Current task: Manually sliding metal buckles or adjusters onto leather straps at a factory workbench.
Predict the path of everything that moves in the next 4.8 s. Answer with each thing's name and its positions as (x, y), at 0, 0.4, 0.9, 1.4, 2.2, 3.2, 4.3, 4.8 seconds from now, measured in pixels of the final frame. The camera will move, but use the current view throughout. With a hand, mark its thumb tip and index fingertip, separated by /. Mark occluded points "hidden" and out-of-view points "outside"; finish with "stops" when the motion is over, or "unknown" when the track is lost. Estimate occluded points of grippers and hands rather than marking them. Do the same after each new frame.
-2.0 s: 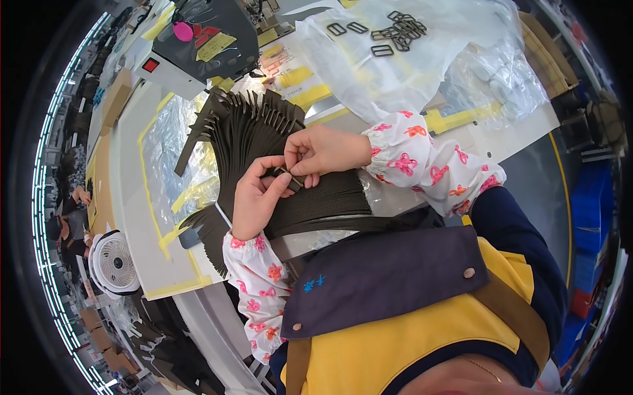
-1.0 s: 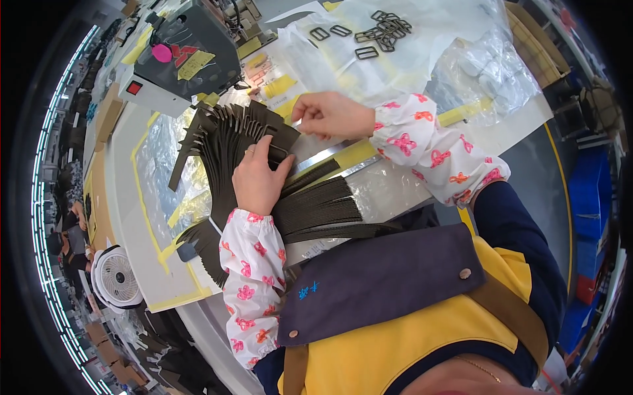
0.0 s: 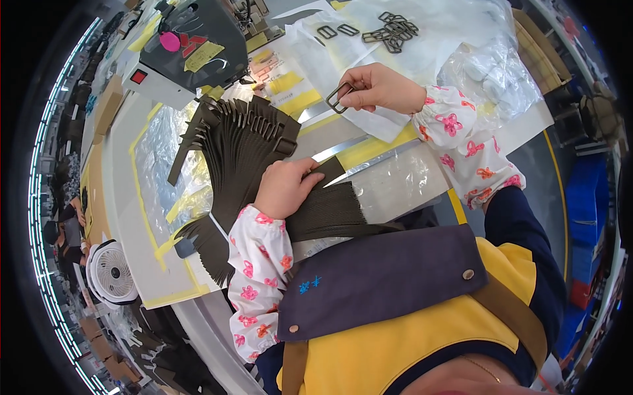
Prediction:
tied bundle of dark olive straps: (245, 173) (239, 175) (232, 179) (234, 182) (243, 172) (239, 175) stops
metal slider buckle: (339, 98) (318, 151) (293, 168) (274, 177) (288, 145) (288, 145) hidden hidden
metal slider buckle: hidden hidden hidden hidden (393, 37) (328, 117) (304, 132) (290, 151)
left hand: (315, 174)/(315, 167) (286, 157)/(288, 151) (287, 171)/(280, 161) (273, 181)/(265, 179) (302, 170)/(297, 164) (268, 156)/(253, 145) (273, 153)/(271, 147) (262, 157)/(267, 154)
right hand: (342, 100)/(342, 99) (320, 142)/(321, 144) (290, 161)/(286, 159) (283, 180)/(286, 172) (388, 39)/(393, 33) (331, 104)/(324, 101) (307, 116)/(306, 121) (289, 142)/(290, 142)

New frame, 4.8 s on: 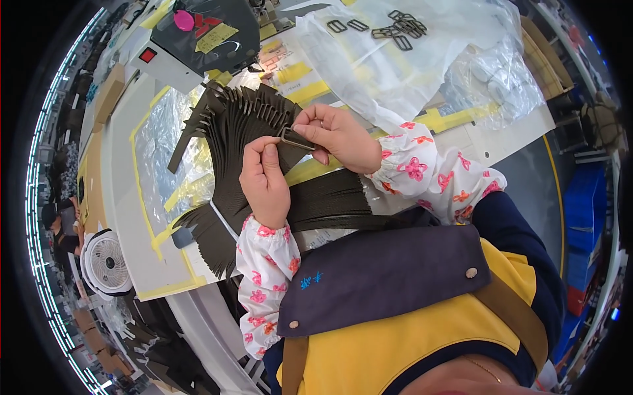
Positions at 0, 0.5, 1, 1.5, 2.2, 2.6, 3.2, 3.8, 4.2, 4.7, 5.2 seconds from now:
metal slider buckle: (298, 139) (293, 155) (277, 167) (297, 144) (294, 141) hidden hidden hidden hidden hidden hidden
metal slider buckle: (403, 42) (403, 42) (403, 42) (403, 42) (377, 52) (335, 120) (294, 158) (281, 175) (291, 171) stops
left hand: (268, 144)/(273, 142) (284, 159)/(279, 151) (275, 173)/(269, 172) (299, 152)/(288, 148) (328, 174)/(323, 167) (298, 150)/(295, 143) (290, 165)/(284, 157) (273, 179)/(269, 179) (278, 174)/(274, 174) (282, 173)/(278, 173) (276, 173)/(273, 169)
right hand: (297, 130)/(297, 130) (289, 151)/(285, 144) (288, 169)/(290, 163) (349, 69)/(351, 62) (381, 49)/(380, 49) (340, 115)/(330, 115) (293, 152)/(291, 151) (288, 177)/(292, 170) (295, 170)/(293, 169) (291, 176)/(293, 172) (295, 174)/(295, 172)

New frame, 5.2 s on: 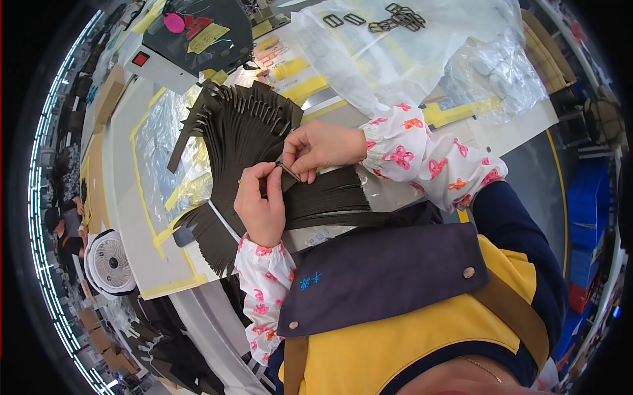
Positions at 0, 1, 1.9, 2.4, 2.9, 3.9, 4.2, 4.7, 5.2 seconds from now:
tied bundle of dark olive straps: (239, 162) (244, 161) (232, 164) (226, 167) (224, 175) (221, 177) (218, 178) stops
metal slider buckle: (289, 172) (310, 147) (258, 150) hidden hidden hidden hidden hidden hidden
metal slider buckle: (380, 26) (380, 26) (380, 26) (378, 28) (340, 67) (288, 119) (259, 150) (264, 144) (255, 166)
left hand: (273, 170)/(270, 166) (322, 153)/(304, 148) (265, 157)/(254, 158) (256, 153)/(233, 126) (245, 155)/(236, 148) (257, 148)/(263, 155) (262, 149)/(270, 151) (232, 152)/(243, 157) (234, 159)/(243, 162)
right hand: (293, 170)/(292, 168) (317, 149)/(317, 141) (318, 101)/(317, 89) (378, 33)/(377, 25) (353, 64)/(345, 62) (316, 121)/(308, 112) (293, 149)/(282, 147) (273, 129)/(276, 135) (264, 156)/(264, 156)

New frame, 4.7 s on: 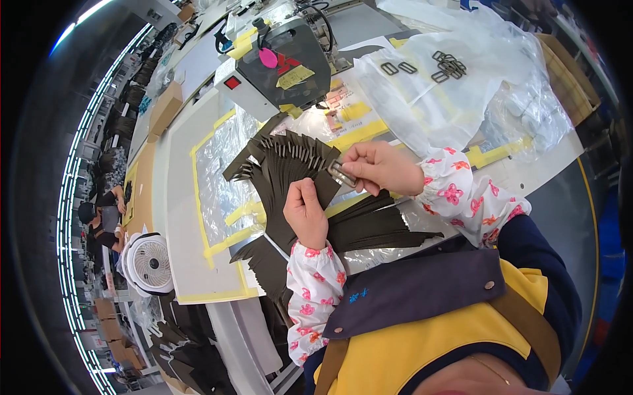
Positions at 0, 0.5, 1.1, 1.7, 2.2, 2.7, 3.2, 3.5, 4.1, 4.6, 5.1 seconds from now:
metal slider buckle: (343, 175) (334, 192) (327, 199) (334, 177) hidden hidden hidden hidden hidden hidden hidden
metal slider buckle: (440, 76) (440, 76) (440, 76) (440, 76) (436, 77) (400, 107) (347, 176) (342, 189) (325, 200) (344, 184) hidden
left hand: (306, 179)/(314, 186) (308, 185)/(314, 190) (314, 207)/(309, 210) (323, 191)/(319, 183) (362, 202)/(361, 196) (323, 181)/(323, 177) (330, 186)/(330, 182) (334, 190)/(332, 182) (321, 205)/(317, 206) (332, 194)/(327, 184) (369, 206)/(364, 200)
right hand: (344, 164)/(345, 169) (335, 186)/(334, 186) (324, 199)/(329, 198) (362, 142)/(360, 135) (444, 80)/(434, 72) (400, 99)/(397, 103) (352, 171)/(345, 171) (343, 185)/(338, 184) (332, 203)/(333, 198) (361, 146)/(360, 143) (445, 64)/(448, 65)

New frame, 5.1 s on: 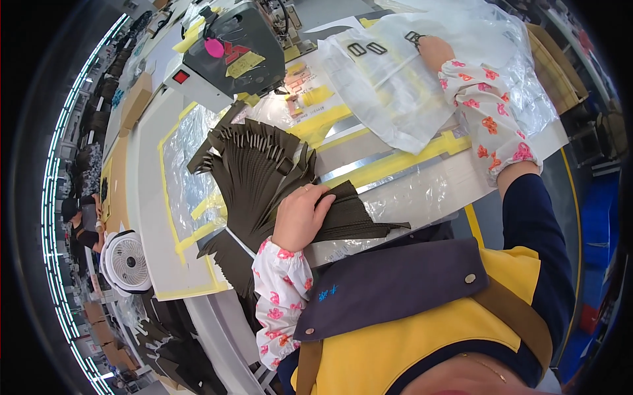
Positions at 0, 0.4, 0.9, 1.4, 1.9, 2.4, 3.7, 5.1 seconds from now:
metal slider buckle: (419, 44) (357, 110) (303, 183) (294, 188) (285, 195) (309, 177) hidden hidden
metal slider buckle: hidden hidden hidden hidden hidden hidden (312, 156) (296, 188)
left hand: (330, 198)/(325, 192) (302, 181)/(301, 175) (287, 181)/(290, 178) (293, 197)/(286, 195) (282, 199)/(277, 200) (301, 187)/(296, 180) (296, 175)/(304, 184) (295, 195)/(288, 189)
right hand: (417, 46)/(421, 47) (370, 102)/(356, 105) (308, 174)/(300, 168) (295, 185)/(295, 181) (296, 200)/(300, 193) (327, 145)/(325, 140) (326, 152)/(321, 146) (301, 188)/(297, 182)

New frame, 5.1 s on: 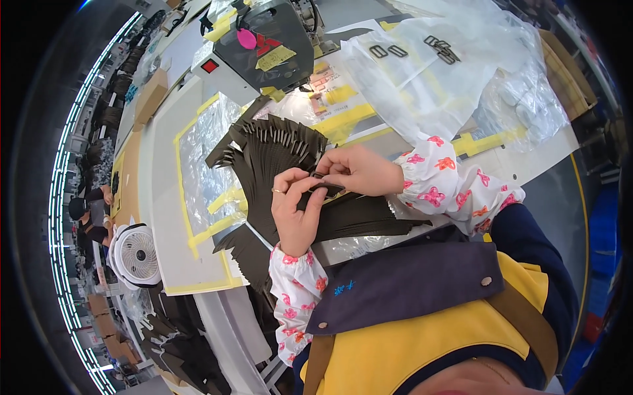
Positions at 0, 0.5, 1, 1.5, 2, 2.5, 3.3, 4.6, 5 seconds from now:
metal slider buckle: (321, 182) (308, 194) (322, 174) (343, 183) (343, 183) hidden hidden hidden hidden
metal slider buckle: hidden hidden hidden (453, 51) (391, 108) (358, 213) (380, 151) (362, 165) (351, 164)
left hand: (322, 187)/(315, 181) (305, 197)/(300, 197) (323, 185)/(317, 176) (337, 198)/(333, 190) (306, 207)/(315, 174) (286, 167)/(274, 139) (356, 197)/(352, 191) (335, 171)/(333, 165) (323, 171)/(323, 168)
right hand: (327, 181)/(323, 175) (315, 196)/(317, 187) (349, 141)/(347, 135) (453, 50)/(454, 51) (400, 108)/(394, 108) (368, 206)/(355, 205) (386, 156)/(372, 136) (365, 156)/(361, 153) (352, 153)/(345, 152)

